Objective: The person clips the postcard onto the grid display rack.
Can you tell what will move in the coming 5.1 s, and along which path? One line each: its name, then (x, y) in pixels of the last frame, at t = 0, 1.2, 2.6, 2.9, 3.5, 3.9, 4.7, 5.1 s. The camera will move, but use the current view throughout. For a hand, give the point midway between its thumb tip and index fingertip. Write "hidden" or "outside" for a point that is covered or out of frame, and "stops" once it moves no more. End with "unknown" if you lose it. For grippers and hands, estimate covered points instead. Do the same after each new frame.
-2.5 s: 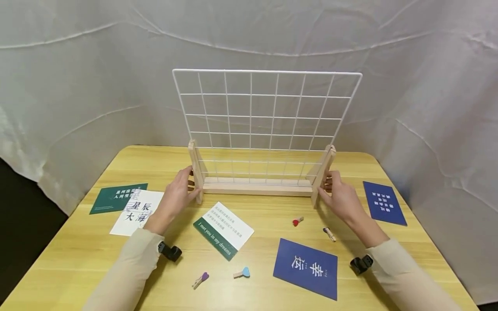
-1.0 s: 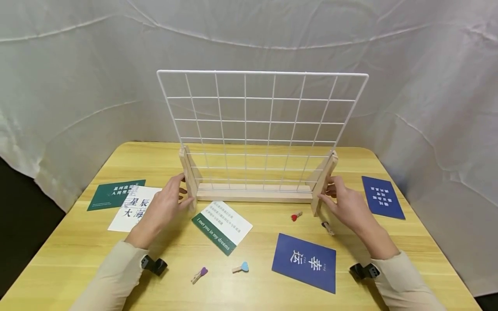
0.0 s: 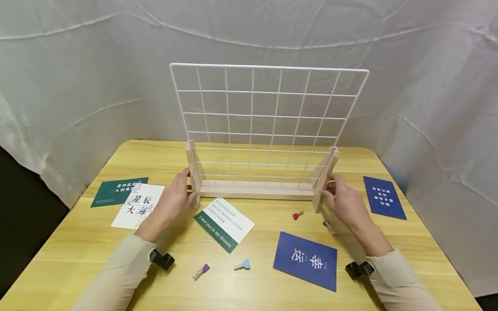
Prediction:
left hand: (196, 180) (213, 192) (263, 225) (277, 230) (291, 241) (291, 242) (286, 243) (285, 238)
right hand: (327, 183) (328, 188) (323, 210) (324, 216) (326, 227) (325, 230) (326, 227) (323, 224)

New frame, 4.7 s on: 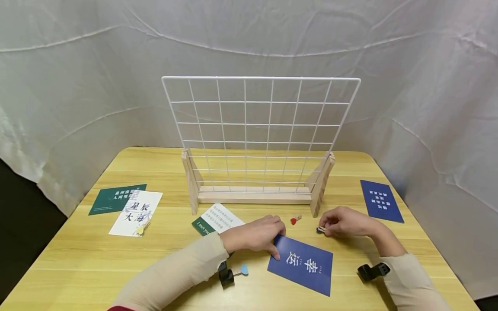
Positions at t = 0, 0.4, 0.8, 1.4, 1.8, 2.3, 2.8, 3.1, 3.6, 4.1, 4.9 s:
blue postcard with two large characters: (301, 263) (301, 263) (299, 258) (294, 241) (293, 238) (298, 228) (297, 217) (296, 209) (298, 188) (306, 171) (308, 149)
wooden clip with dark blue heart: (321, 230) (321, 227) (320, 225) (321, 221) (321, 218) (325, 208) (328, 209) (331, 207) (327, 204) (334, 192) (344, 158)
left hand: (284, 248) (283, 243) (282, 233) (278, 220) (274, 218) (274, 213) (272, 207) (270, 201) (269, 188) (275, 181) (280, 166)
right hand: (324, 231) (321, 228) (320, 225) (320, 219) (321, 216) (324, 209) (326, 210) (326, 210) (328, 204) (335, 189) (347, 153)

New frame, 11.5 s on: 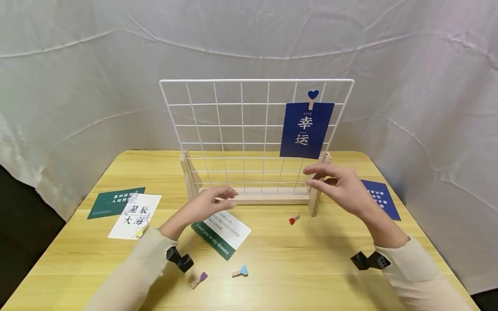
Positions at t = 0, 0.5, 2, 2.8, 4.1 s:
left hand: (238, 199) (228, 209) (227, 223) (221, 223) (223, 218)
right hand: (308, 177) (293, 204) (290, 219) (291, 224) (291, 224)

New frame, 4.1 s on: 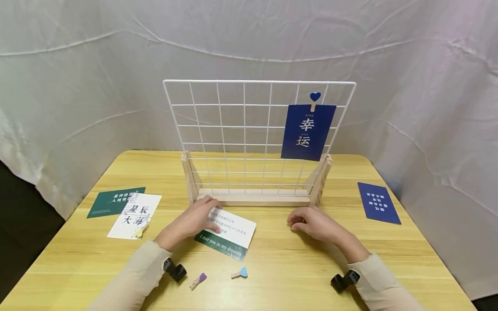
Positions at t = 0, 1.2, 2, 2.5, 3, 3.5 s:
white and green postcard: (226, 234) (236, 230) (241, 217) (248, 205) (254, 191) (255, 174)
wooden clip with red heart: (291, 225) (290, 219) (285, 203) (280, 185) (275, 171) (272, 154)
left hand: (223, 219) (225, 211) (228, 199) (232, 188) (237, 175) (235, 158)
right hand: (291, 225) (288, 215) (284, 198) (281, 180) (276, 165) (272, 149)

